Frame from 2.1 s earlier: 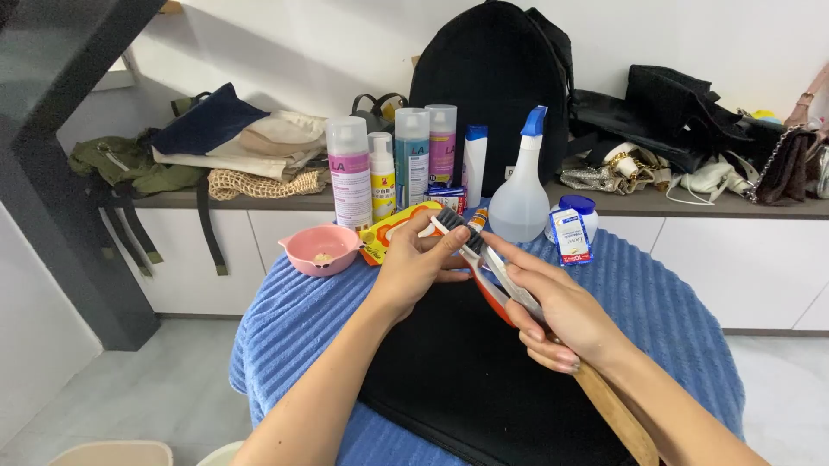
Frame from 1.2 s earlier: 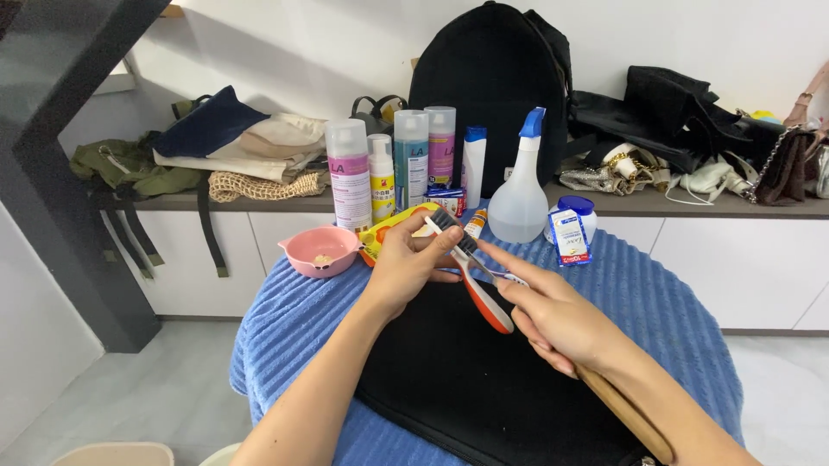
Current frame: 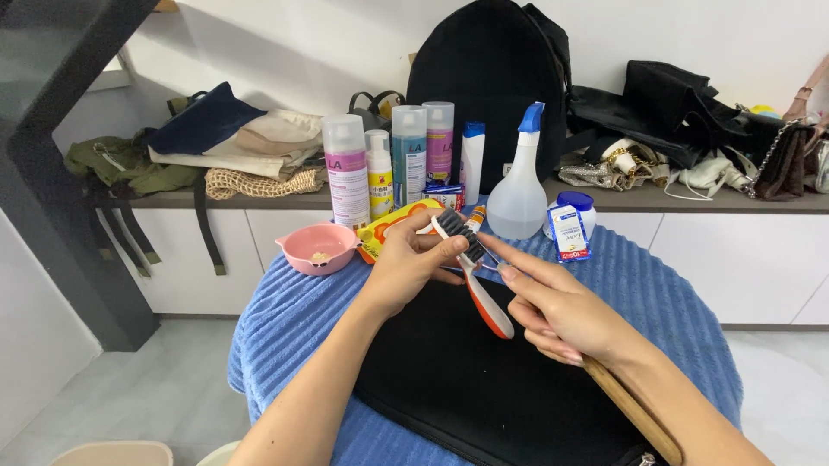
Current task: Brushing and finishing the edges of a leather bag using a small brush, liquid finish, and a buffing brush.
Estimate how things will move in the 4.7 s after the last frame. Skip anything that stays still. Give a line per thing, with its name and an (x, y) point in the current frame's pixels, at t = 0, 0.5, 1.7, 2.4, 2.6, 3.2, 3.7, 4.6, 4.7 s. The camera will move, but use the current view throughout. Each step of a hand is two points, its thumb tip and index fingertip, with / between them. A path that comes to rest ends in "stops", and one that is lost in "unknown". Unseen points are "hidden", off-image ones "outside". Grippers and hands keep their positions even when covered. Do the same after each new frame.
white and orange brush with dark bristles: (469, 272) (466, 268) (464, 269) (465, 269) (465, 272) (466, 274) (467, 273) (464, 261) (467, 248)
left hand: (473, 238)/(466, 219) (467, 235)/(463, 217) (452, 223)/(462, 216) (457, 217)/(463, 218) (461, 221)/(464, 222) (468, 228)/(463, 225) (475, 232)/(465, 228) (486, 238)/(467, 200) (486, 236)/(469, 191)
right hand: (507, 274)/(477, 244) (527, 258)/(496, 228) (533, 252)/(500, 220) (511, 267)/(480, 239) (530, 250)/(502, 218) (505, 270)/(479, 243) (506, 271)/(479, 239) (514, 265)/(487, 238) (525, 257)/(497, 227)

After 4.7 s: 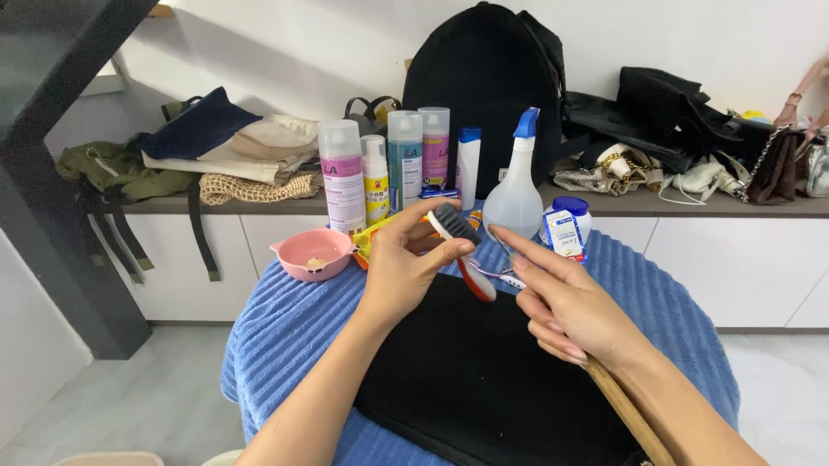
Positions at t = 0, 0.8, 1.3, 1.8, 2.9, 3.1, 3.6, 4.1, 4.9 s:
white and orange brush with dark bristles: (461, 254) (470, 246) (467, 237) (466, 235) (470, 237) stops
metal blade tool with wooden handle: (588, 361) (573, 370) (583, 363) (580, 370) (559, 377) (559, 379) (566, 378) (585, 363) (574, 374)
left hand: (481, 242)/(463, 197) (493, 269)/(479, 217) (476, 247)/(453, 199) (478, 256)/(453, 194) (488, 267)/(470, 226) (487, 265)/(471, 225) (481, 265)/(471, 223) (483, 260)/(467, 219) (480, 260)/(465, 217)
right hand: (520, 263)/(491, 233) (505, 272)/(482, 236) (519, 262)/(491, 228) (500, 278)/(474, 234) (495, 278)/(477, 244) (499, 281)/(479, 248) (499, 270)/(478, 241) (516, 264)/(487, 242) (499, 284)/(475, 238)

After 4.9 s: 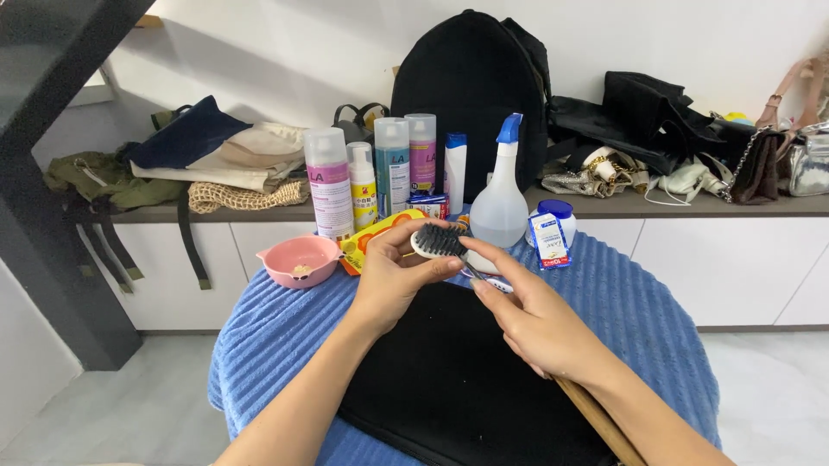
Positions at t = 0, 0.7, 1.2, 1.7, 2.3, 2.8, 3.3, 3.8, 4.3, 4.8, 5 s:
white and orange brush with dark bristles: (453, 247) (455, 246) (454, 247) (455, 253) (462, 253) (460, 250) (454, 249) (450, 248) (450, 257) (456, 256) (446, 268)
left hand: (466, 264)/(451, 222) (462, 261)/(448, 222) (464, 263)/(449, 222) (465, 264)/(450, 225) (463, 260)/(452, 219) (463, 268)/(446, 217) (461, 264)/(445, 221) (466, 271)/(446, 226) (473, 281)/(454, 237) (467, 262)/(451, 228) (449, 239)/(445, 217)
right hand: (484, 288)/(460, 242) (498, 271)/(471, 236) (495, 288)/(464, 247) (486, 297)/(461, 252) (511, 268)/(486, 231) (489, 289)/(465, 242) (490, 290)/(466, 244) (485, 296)/(469, 253) (477, 294)/(466, 255) (507, 266)/(484, 235) (500, 276)/(472, 246)

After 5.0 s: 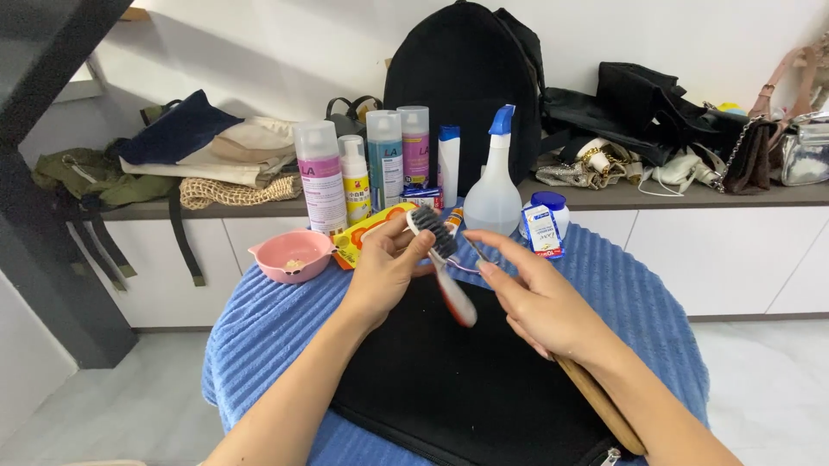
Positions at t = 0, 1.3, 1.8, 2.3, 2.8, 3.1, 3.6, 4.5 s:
metal blade tool with wooden handle: (558, 356) (552, 367) (562, 357) (552, 372) (553, 375) (550, 373) (543, 364) (549, 365)
right hand: (493, 268)/(465, 238) (478, 279)/(451, 249) (496, 264)/(465, 234) (470, 289)/(450, 255) (470, 285)/(453, 251) (467, 282)/(450, 250) (469, 278)/(447, 254) (475, 280)/(444, 252)

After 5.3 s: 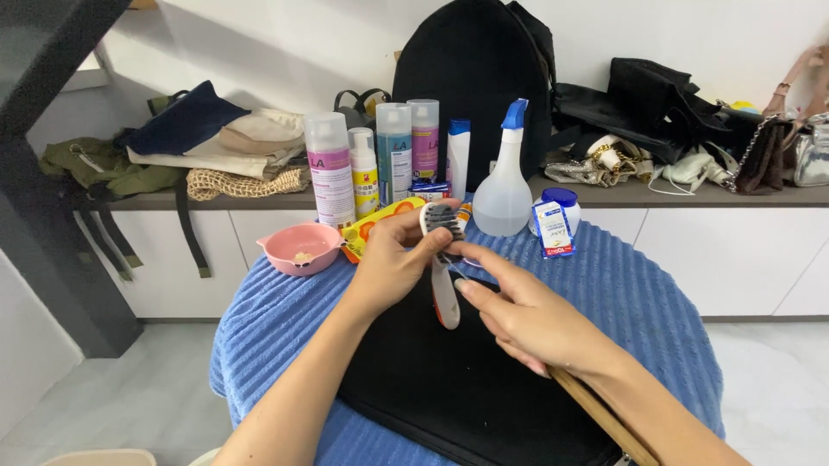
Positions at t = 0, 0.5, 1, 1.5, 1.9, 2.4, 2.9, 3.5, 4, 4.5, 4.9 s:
white and orange brush with dark bristles: (440, 265) (443, 267) (444, 266) (434, 263) (430, 265) (438, 270) (438, 271) (438, 271) (438, 272) (440, 275) (443, 287)
metal blade tool with wooden handle: (553, 370) (575, 359) (588, 356) (600, 346) (574, 361) (556, 370) (557, 375) (556, 376) (557, 377) (568, 356) (561, 359)
left hand: (456, 228)/(459, 206) (451, 220)/(460, 197) (451, 222)/(462, 198) (427, 208)/(441, 197) (422, 198)/(444, 217) (431, 203)/(441, 213) (431, 208)/(448, 220) (432, 208)/(447, 217) (433, 211)/(447, 220) (434, 206)/(451, 216) (434, 199)/(466, 229)
right hand: (471, 285)/(446, 250) (484, 285)/(456, 253) (496, 276)/(462, 255) (520, 254)/(484, 228) (487, 276)/(456, 253) (478, 287)/(457, 253) (473, 284)/(456, 256) (473, 289)/(454, 249) (474, 284)/(452, 250) (506, 261)/(481, 226) (491, 268)/(459, 234)

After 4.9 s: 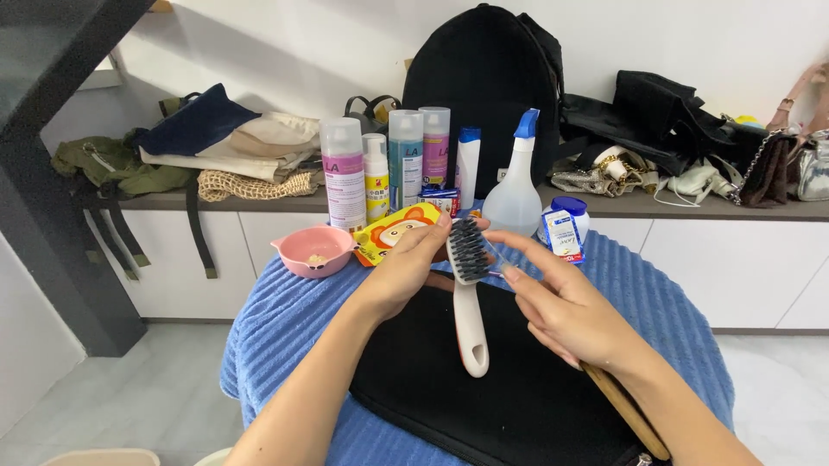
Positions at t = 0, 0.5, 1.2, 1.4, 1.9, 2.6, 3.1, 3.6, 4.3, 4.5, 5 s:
white and orange brush with dark bristles: (465, 290) (465, 295) (451, 261) (453, 264) (456, 265) (452, 266) (452, 268) (450, 267) (451, 262) (427, 258) (431, 279)
metal blade tool with wooden handle: (583, 362) (582, 364) (586, 383) (586, 383) (585, 388) (589, 395) (597, 410) (599, 410) (602, 410) (603, 411) (580, 385)
left hand: (460, 204)/(487, 234) (459, 208)/(490, 241) (449, 213)/(494, 223) (453, 215)/(495, 224) (460, 222)/(498, 226) (454, 215)/(495, 225) (456, 215)/(501, 226) (457, 213)/(498, 224) (454, 215)/(484, 230) (426, 197)/(465, 216) (445, 205)/(488, 233)
right hand: (514, 273)/(481, 239) (515, 272)/(479, 236) (502, 285)/(473, 245) (498, 285)/(473, 249) (490, 291)/(475, 247) (488, 288)/(467, 246) (487, 283)/(470, 242) (490, 288)/(474, 240) (496, 288)/(478, 239) (507, 273)/(487, 229) (487, 282)/(465, 235)

